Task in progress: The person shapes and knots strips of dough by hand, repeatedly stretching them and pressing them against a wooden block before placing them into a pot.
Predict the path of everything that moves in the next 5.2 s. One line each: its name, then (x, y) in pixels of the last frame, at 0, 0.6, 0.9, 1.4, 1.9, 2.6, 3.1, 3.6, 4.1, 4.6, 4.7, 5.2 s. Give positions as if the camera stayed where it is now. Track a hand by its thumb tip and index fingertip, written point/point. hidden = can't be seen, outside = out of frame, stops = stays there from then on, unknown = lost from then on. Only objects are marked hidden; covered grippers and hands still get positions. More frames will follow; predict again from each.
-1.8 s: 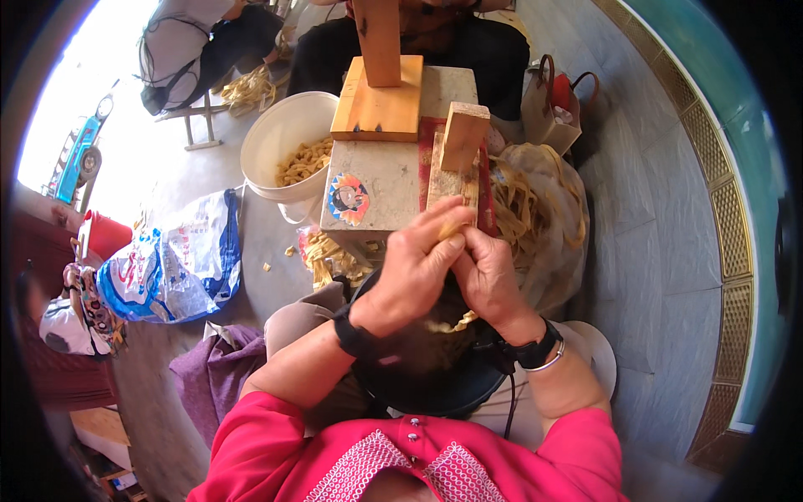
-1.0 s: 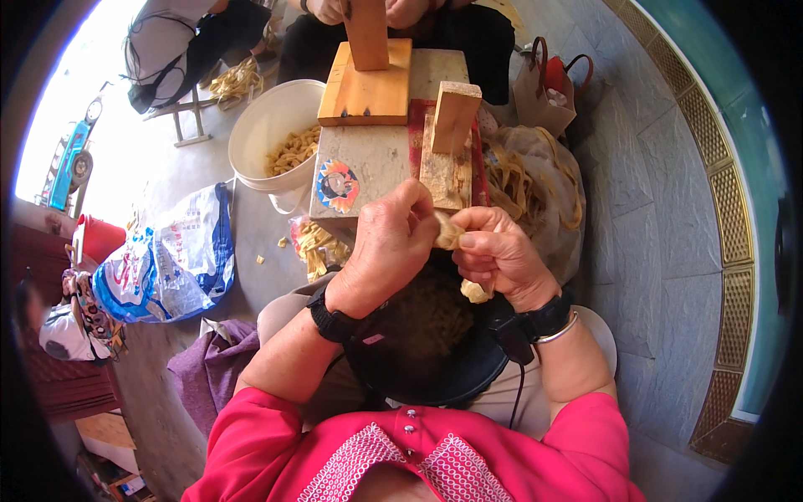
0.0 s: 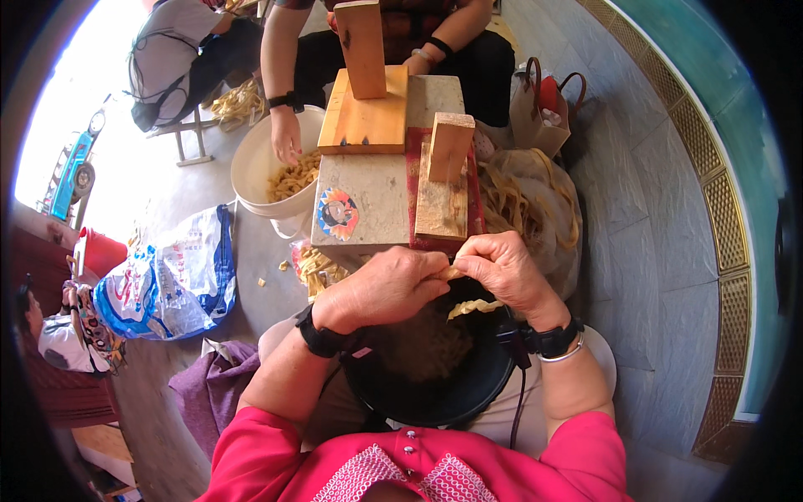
pale yellow dough strip: (452, 272) (447, 190) (446, 208) (442, 241) (397, 249) (444, 244) (434, 260) (447, 252) (441, 251) (450, 270) (454, 275) (445, 178)
left hand: (444, 286)/(438, 272) (430, 196)/(420, 194) (426, 216)/(414, 219) (435, 223)/(453, 244) (339, 194)/(368, 205) (422, 258)/(427, 250) (412, 256)/(418, 256) (433, 252)/(425, 246) (413, 244)/(399, 275) (443, 280)/(432, 271) (435, 285)/(427, 281) (432, 184)/(421, 180)
right hand: (460, 261)/(463, 269) (465, 189)/(473, 197) (466, 198)/(473, 209) (445, 218)/(429, 241) (426, 251)/(417, 272) (446, 243)/(438, 272) (432, 271)/(429, 268) (464, 253)/(450, 248) (479, 244)/(470, 263) (454, 269)/(461, 279) (460, 269)/(471, 279) (464, 177)/(467, 182)

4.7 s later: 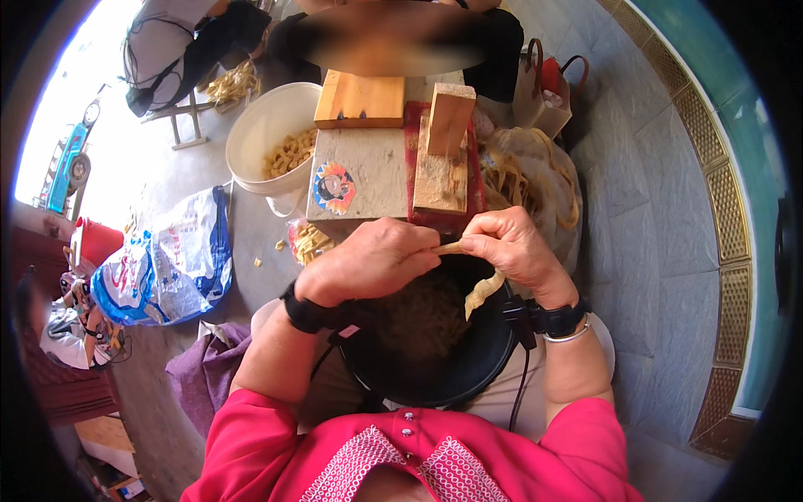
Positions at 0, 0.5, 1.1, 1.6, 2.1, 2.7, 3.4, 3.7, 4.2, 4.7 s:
pale yellow dough strip: (452, 248) (443, 150) (444, 226) (408, 222) (427, 202) (439, 239) (449, 232) (451, 236) (452, 229) (458, 220)
left hand: (432, 259)/(424, 256) (429, 156)/(418, 152) (427, 186)/(448, 209) (393, 190)/(392, 182) (435, 207)/(455, 201) (429, 232)/(428, 234) (427, 222)/(423, 220) (447, 249)/(439, 240) (421, 226)/(406, 242) (434, 227)/(425, 230)
right hand: (459, 243)/(469, 253) (462, 149)/(466, 155) (446, 198)/(435, 232) (434, 217)/(423, 240) (432, 225)/(430, 213) (450, 228)/(449, 248) (471, 225)/(455, 231) (466, 220)/(456, 229) (491, 223)/(487, 232) (474, 208)/(483, 229)

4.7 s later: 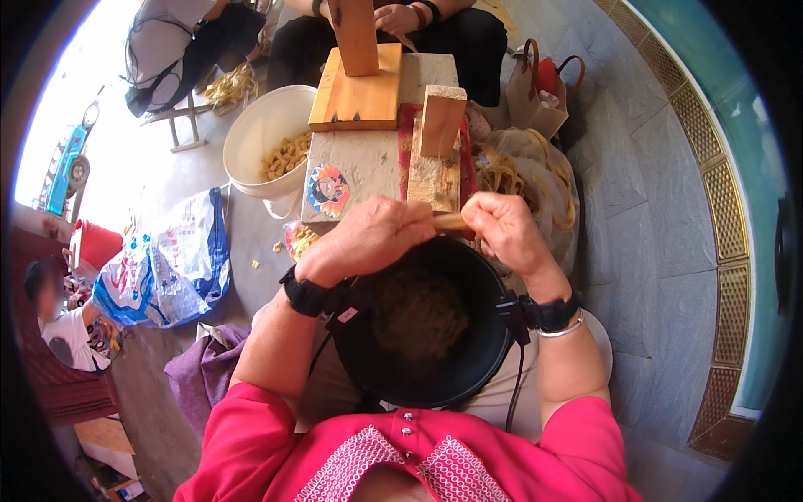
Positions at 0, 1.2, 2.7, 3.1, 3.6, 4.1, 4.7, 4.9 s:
pale yellow dough strip: (449, 222) (335, 196) hidden hidden hidden hidden hidden hidden
long pale yellow dough strip: hidden hidden (508, 219) (504, 212) (622, 199) (657, 301) (594, 288) (568, 272)
left hand: (425, 230)/(416, 232) (314, 200)/(322, 206) (458, 329)/(462, 316) (450, 323)/(451, 311) (466, 328)/(468, 318) (601, 322)/(594, 268) (536, 321)/(514, 301) (497, 317)/(466, 311)
right hand: (465, 210)/(474, 231) (459, 202)/(441, 246) (521, 222)/(516, 218) (506, 214)/(510, 211) (649, 165)/(647, 151) (724, 252)/(716, 230) (668, 220)/(662, 207) (625, 212)/(623, 215)

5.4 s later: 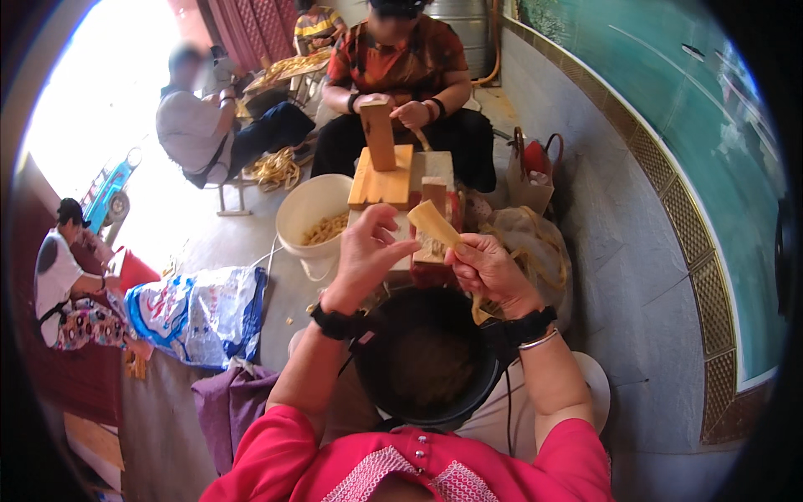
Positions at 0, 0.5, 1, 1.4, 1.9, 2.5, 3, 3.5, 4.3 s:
long pale yellow dough strip: (439, 231) (405, 261) (436, 256) (434, 278) (429, 280) (434, 264) (435, 282) (431, 228) (407, 261)
left hand: (420, 247)/(401, 222) (360, 204)/(380, 225) (431, 273)/(445, 248) (422, 276)/(428, 271) (423, 273)/(423, 272) (430, 263)/(418, 281) (432, 288)/(430, 284) (420, 232)/(417, 232) (369, 217)/(386, 228)
right hand: (456, 246)/(448, 265) (414, 268)/(413, 286) (429, 264)/(430, 265) (437, 266)/(435, 280) (436, 275)/(431, 279) (446, 267)/(443, 267) (445, 278)/(450, 284) (443, 227)/(448, 230) (411, 264)/(412, 276)

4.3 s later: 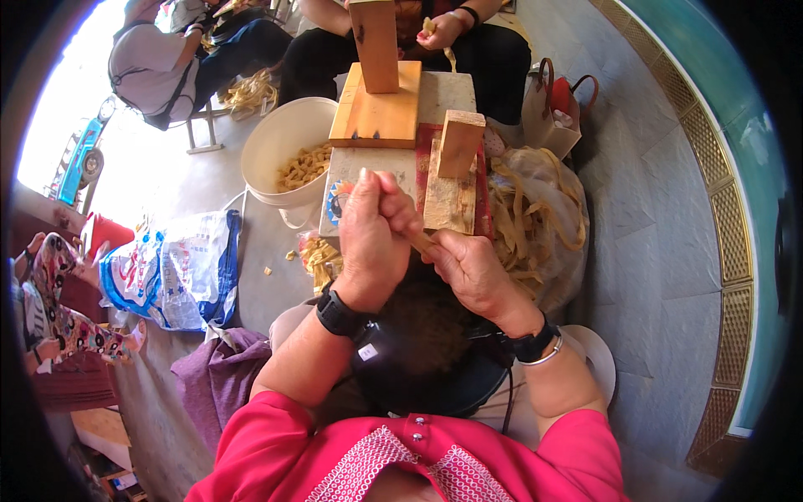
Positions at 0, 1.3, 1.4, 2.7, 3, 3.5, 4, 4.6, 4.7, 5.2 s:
long pale yellow dough strip: (423, 242) (444, 255) (444, 255) (455, 263) (461, 220) (475, 197) (414, 247) (463, 229) (460, 235) (452, 256)
left hand: (363, 170)/(390, 188) (430, 245)/(429, 245) (429, 242)/(428, 242) (450, 274)/(443, 258) (438, 226)/(430, 223) (439, 226)/(425, 221) (348, 163)/(375, 191) (437, 246)/(451, 225) (431, 253)/(444, 239) (423, 246)/(433, 242)
right hand: (427, 244)/(425, 257) (448, 257)/(447, 253) (450, 257)/(447, 254) (456, 261)/(462, 270) (478, 221)/(489, 230) (480, 194)/(488, 206) (426, 252)/(424, 275) (451, 240)/(441, 242) (456, 242)/(446, 255) (450, 259)/(443, 251)

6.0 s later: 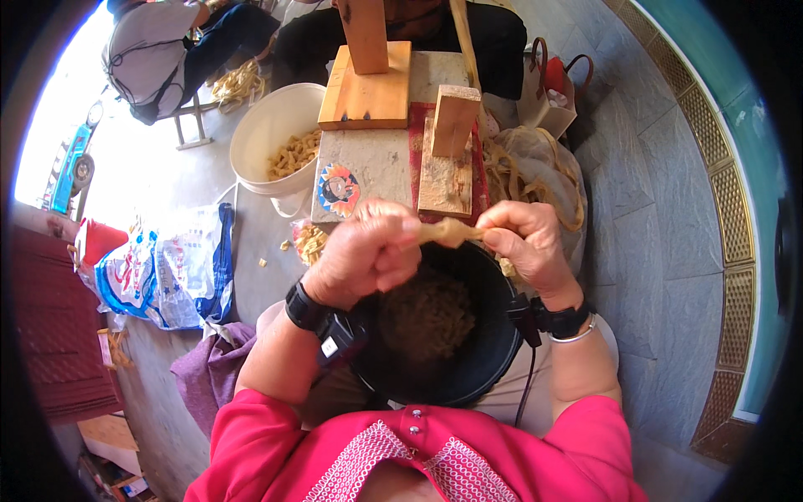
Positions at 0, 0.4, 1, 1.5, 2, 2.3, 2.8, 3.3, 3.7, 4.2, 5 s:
long pale yellow dough strip: (450, 232) (451, 252) (455, 163) (492, 174) (424, 199) (407, 251) (439, 260) (487, 315) (424, 219) (464, 206) (455, 230)
left hand: (415, 214)/(388, 251) (441, 258)/(435, 254) (434, 166)/(424, 161) (429, 197)/(413, 203) (412, 181)/(443, 215) (342, 204)/(388, 267) (73, 337)/(154, 370) (257, 202)/(302, 217) (417, 178)/(423, 187) (462, 224)/(476, 197) (440, 227)/(444, 224)
right hand: (484, 227)/(477, 234) (457, 248)/(461, 250) (481, 163)/(484, 170) (495, 173)/(500, 186) (437, 224)/(426, 235) (435, 283)/(433, 279) (549, 199)/(541, 195) (575, 259)/(558, 201) (435, 229)/(433, 251) (458, 221)/(453, 218) (453, 234)/(449, 224)

